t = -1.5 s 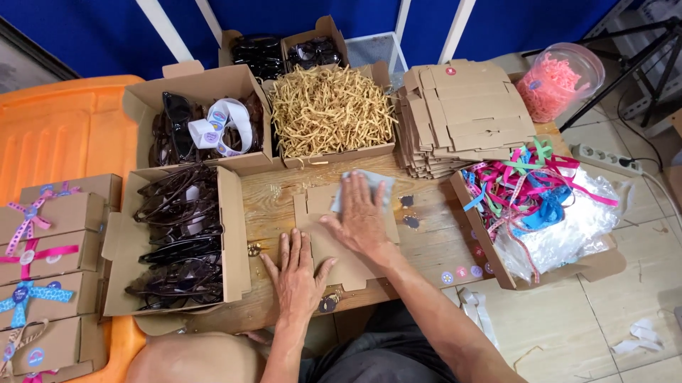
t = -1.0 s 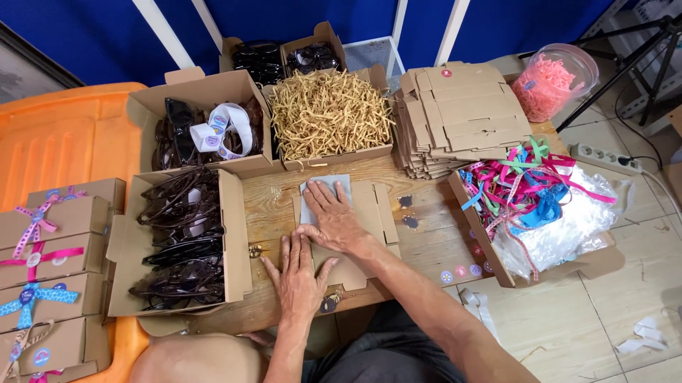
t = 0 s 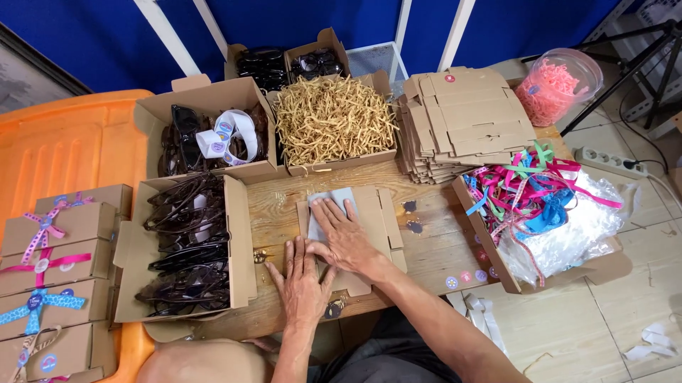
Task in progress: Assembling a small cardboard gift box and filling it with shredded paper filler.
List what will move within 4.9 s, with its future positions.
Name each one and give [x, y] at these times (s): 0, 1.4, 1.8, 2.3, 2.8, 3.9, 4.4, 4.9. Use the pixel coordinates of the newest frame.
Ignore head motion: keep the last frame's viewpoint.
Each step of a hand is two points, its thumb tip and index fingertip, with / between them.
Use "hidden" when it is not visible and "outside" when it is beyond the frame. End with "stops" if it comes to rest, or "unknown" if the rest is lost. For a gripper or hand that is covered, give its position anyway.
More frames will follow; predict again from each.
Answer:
light grey wiping cloth: [331, 214] [351, 217] [330, 218] [360, 227] [355, 235] [388, 203] [389, 255] [355, 205]
small foldable cardboard gift box: [351, 240] [351, 242] [351, 241] [351, 241] [351, 240] [349, 241] [335, 234] [335, 240]
left hand: [334, 267]/[310, 243] [334, 267]/[308, 241] [331, 271]/[306, 243] [337, 266]/[308, 241] [336, 267]/[309, 240] [333, 264]/[309, 239] [351, 264]/[301, 236] [345, 266]/[304, 228]
right hand: [307, 249]/[312, 202] [314, 246]/[328, 204] [303, 252]/[306, 206] [332, 264]/[338, 216] [324, 282]/[327, 231] [347, 229]/[367, 187] [348, 298]/[362, 243] [320, 236]/[329, 192]

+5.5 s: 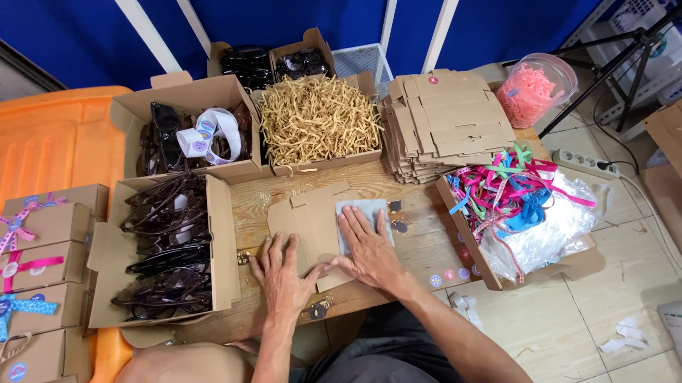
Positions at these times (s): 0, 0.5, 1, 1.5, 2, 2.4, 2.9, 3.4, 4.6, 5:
light grey wiping cloth: [363, 224] [343, 203] [327, 220] [320, 206] [347, 197] [323, 208] [323, 243] [327, 244] [356, 219] [362, 213]
left hand: [325, 266]/[295, 238] [326, 267]/[293, 240] [316, 267]/[282, 241] [327, 268]/[285, 246] [326, 269]/[284, 244] [324, 269]/[287, 251] [312, 280]/[276, 243] [313, 288]/[277, 244] [330, 278]/[276, 240] [330, 280]/[276, 240]
right hand: [331, 265]/[341, 214] [303, 227]/[316, 186] [295, 265]/[300, 219] [284, 231]/[295, 193] [315, 217]/[327, 181] [292, 242]/[294, 202] [294, 291]/[295, 242] [297, 296]/[306, 244] [319, 257]/[333, 210] [322, 243]/[340, 202]

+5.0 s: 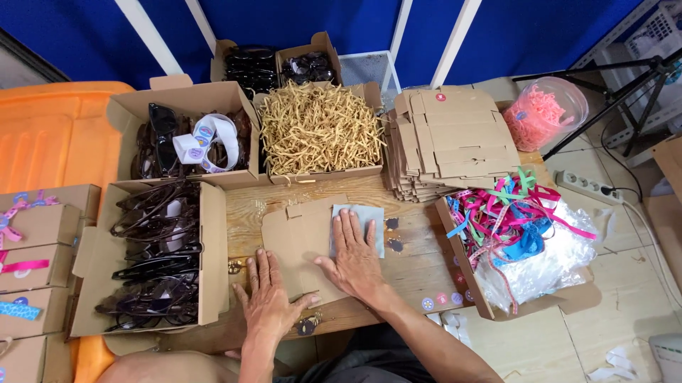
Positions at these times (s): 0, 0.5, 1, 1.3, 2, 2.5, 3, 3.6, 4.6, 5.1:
light grey wiping cloth: [357, 231] [348, 210] [277, 227] [278, 235] [298, 260] [281, 235] [349, 212] [428, 244] stops
small foldable cardboard gift box: [314, 253] [313, 252] [315, 248] [317, 249] [316, 245] [317, 247] [315, 251] [314, 238] stops
left hand: [320, 296]/[269, 251] [318, 292]/[268, 252] [316, 295]/[271, 259] [318, 295]/[273, 254] [307, 304]/[258, 260] [316, 294]/[258, 259] [316, 292]/[257, 258] [305, 280]/[277, 258] [287, 245]/[269, 228] [285, 244]/[279, 230]
right hand: [314, 259]/[336, 217] [305, 229]/[328, 192] [243, 267]/[247, 219] [249, 283]/[252, 235] [288, 313]/[272, 267] [253, 279]/[251, 229] [315, 237]/[330, 197] [381, 238]/[405, 231] [357, 239]/[361, 225] [359, 237]/[363, 227]

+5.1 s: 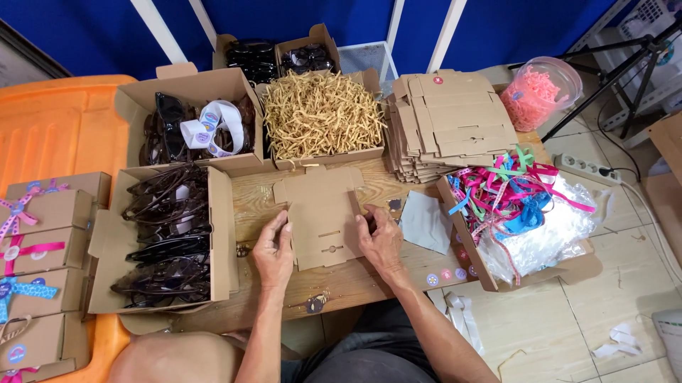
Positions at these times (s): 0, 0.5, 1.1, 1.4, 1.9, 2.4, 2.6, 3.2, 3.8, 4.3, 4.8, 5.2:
small foldable cardboard gift box: [322, 217] [323, 216] [323, 217] [323, 217] [321, 217] [323, 217] [324, 218] [322, 216] [317, 202] stops
left hand: [290, 225]/[283, 212] [288, 234]/[294, 225] [318, 265]/[299, 235] [311, 260]/[297, 230] [293, 252]/[297, 235] [302, 240]/[302, 238] [303, 239]/[302, 238] [303, 240]/[302, 239] [296, 237]/[302, 237] [305, 235]/[296, 243] stops
right hand: [361, 218]/[365, 208] [370, 225]/[355, 213] [368, 230]/[361, 230] [362, 229]/[358, 227] [361, 228]/[358, 226] [361, 227]/[357, 228] [362, 228]/[357, 229] [352, 259]/[352, 221] [353, 221]/[359, 217] [351, 220]/[352, 203] [335, 211]/[337, 210] [322, 213]/[329, 213]

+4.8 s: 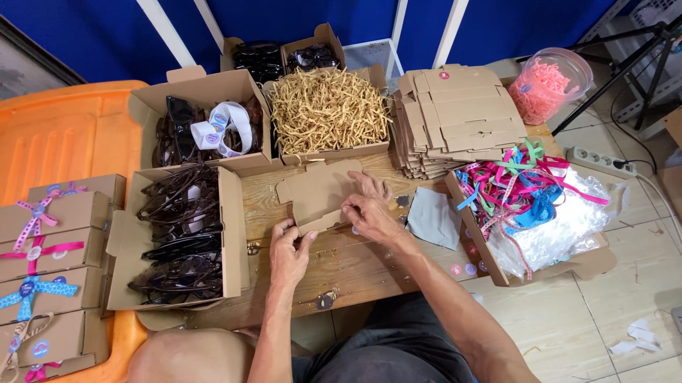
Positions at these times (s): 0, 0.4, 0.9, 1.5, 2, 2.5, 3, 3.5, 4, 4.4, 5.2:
small foldable cardboard gift box: [322, 198] [321, 198] [331, 200] [332, 205] [337, 217] [339, 223] [340, 223] [340, 224] [340, 221] [336, 217] [333, 208]
left hand: [313, 232]/[303, 242] [314, 232]/[302, 242] [322, 238]/[312, 242] [321, 241]/[286, 215] [324, 242]/[316, 234] [324, 241]/[313, 244] [322, 241]/[312, 246] [322, 242]/[313, 248] [322, 243]/[317, 241] [320, 241]/[314, 226] [331, 243]/[327, 228]
right hand: [343, 208]/[345, 207] [330, 210]/[337, 210] [352, 222]/[356, 218] [350, 228]/[357, 227] [343, 245]/[343, 240] [342, 244]/[340, 237] [342, 245]/[341, 238] [347, 242]/[351, 238] [342, 248]/[338, 240] [338, 251]/[338, 242] [338, 237]/[337, 235]

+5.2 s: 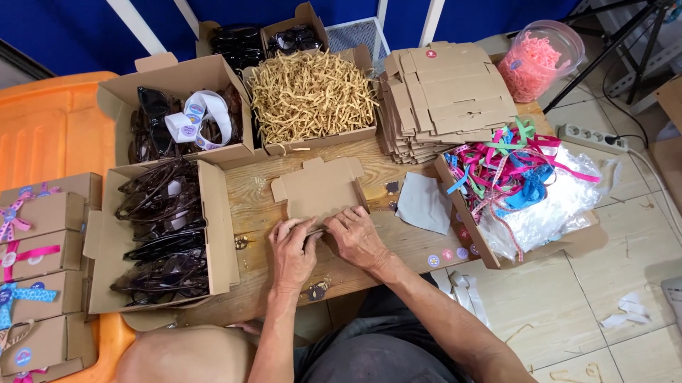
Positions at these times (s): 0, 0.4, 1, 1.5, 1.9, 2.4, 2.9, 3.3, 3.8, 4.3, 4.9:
handful of tan shredded paper: hidden hidden hidden [307, 89] [308, 98] [311, 216] [309, 218] [314, 221] [322, 208] [318, 208] [308, 209]
left hand: [320, 233]/[316, 219] [320, 234]/[321, 229] [318, 233]/[322, 228] [326, 237]/[319, 227] [322, 234]/[312, 221] [314, 230]/[294, 207] [303, 226]/[298, 206] [299, 232]/[299, 206] [293, 226]/[295, 209] [290, 233]/[296, 211] [303, 220]/[304, 208]
right hand: [326, 228]/[325, 225] [328, 228]/[327, 230] [308, 133]/[312, 120] [310, 82]/[307, 85] [330, 99]/[327, 95] [326, 220]/[316, 204] [332, 210]/[321, 207] [339, 213]/[322, 213] [332, 261]/[320, 260] [319, 228]/[319, 228] [322, 212]/[323, 211]

